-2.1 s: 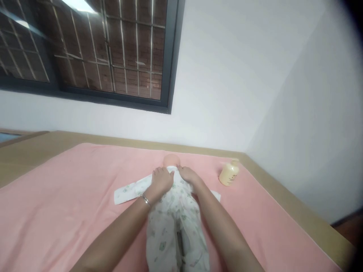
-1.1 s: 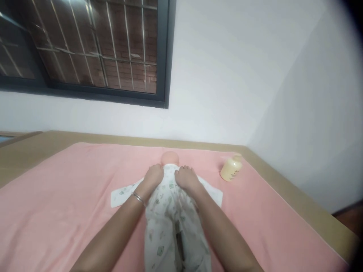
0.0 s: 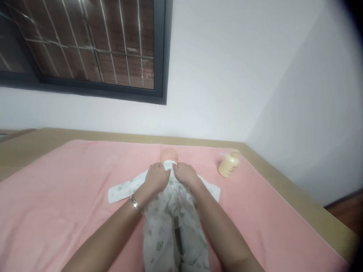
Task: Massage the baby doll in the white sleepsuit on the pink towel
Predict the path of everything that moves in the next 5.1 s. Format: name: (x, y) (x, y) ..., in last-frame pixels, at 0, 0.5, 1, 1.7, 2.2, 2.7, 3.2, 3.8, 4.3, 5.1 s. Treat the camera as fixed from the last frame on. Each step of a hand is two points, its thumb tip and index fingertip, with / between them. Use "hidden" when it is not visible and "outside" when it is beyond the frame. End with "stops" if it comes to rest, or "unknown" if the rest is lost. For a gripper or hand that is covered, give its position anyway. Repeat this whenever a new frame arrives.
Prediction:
left hand: (168, 170)/(164, 169) (164, 166)/(163, 170) (163, 168)/(161, 173) (166, 174)/(166, 174) (166, 176)/(167, 174) (166, 175)/(167, 173) (171, 167)/(163, 170) (168, 162)/(162, 169) (168, 163)/(162, 169) (165, 166)/(159, 171)

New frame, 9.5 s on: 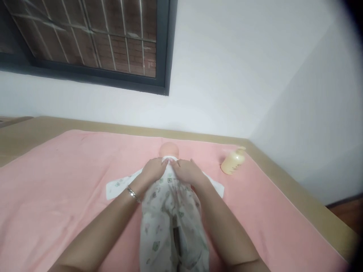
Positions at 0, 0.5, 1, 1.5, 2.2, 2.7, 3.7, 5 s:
left hand: (169, 160)/(166, 166) (171, 162)/(167, 162) (171, 169)/(168, 166) (175, 170)/(169, 160) (168, 160)/(161, 165) (168, 159)/(164, 165) (164, 176)/(166, 169) (167, 164)/(165, 162)
right hand: (171, 159)/(173, 167) (175, 158)/(176, 169) (176, 160)/(179, 166) (180, 156)/(183, 164) (176, 158)/(180, 165) (177, 158)/(179, 164) (181, 162)/(180, 167) (182, 165)/(182, 168)

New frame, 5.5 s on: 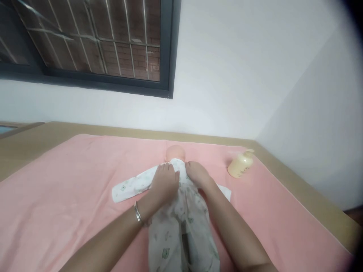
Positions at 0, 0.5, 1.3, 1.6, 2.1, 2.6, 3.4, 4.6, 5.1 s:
right hand: (187, 163)/(187, 169) (187, 160)/(187, 167) (183, 164)/(185, 171) (184, 162)/(184, 169) (181, 167)/(183, 173) (182, 163)/(185, 170) stops

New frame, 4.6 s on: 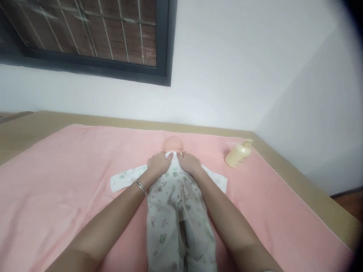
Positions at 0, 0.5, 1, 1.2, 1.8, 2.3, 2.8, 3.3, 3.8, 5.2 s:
baby doll in white patterned sleepsuit: (176, 189) (176, 189) (177, 188) (173, 189) (173, 182) (173, 184) (172, 184) (172, 184) (173, 184) (174, 186)
left hand: (172, 153)/(166, 157) (172, 153)/(166, 158) (174, 158)/(168, 156) (185, 175)/(183, 162) (188, 200)/(191, 191) (187, 202)/(191, 194) (185, 202)/(191, 193) (185, 203)/(191, 193) (185, 202)/(192, 191) (188, 200)/(196, 196)
right hand: (178, 152)/(182, 156) (178, 152)/(182, 156) (181, 154)/(180, 158) (182, 149)/(175, 149) (167, 171)/(159, 156) (169, 172)/(160, 161) unknown

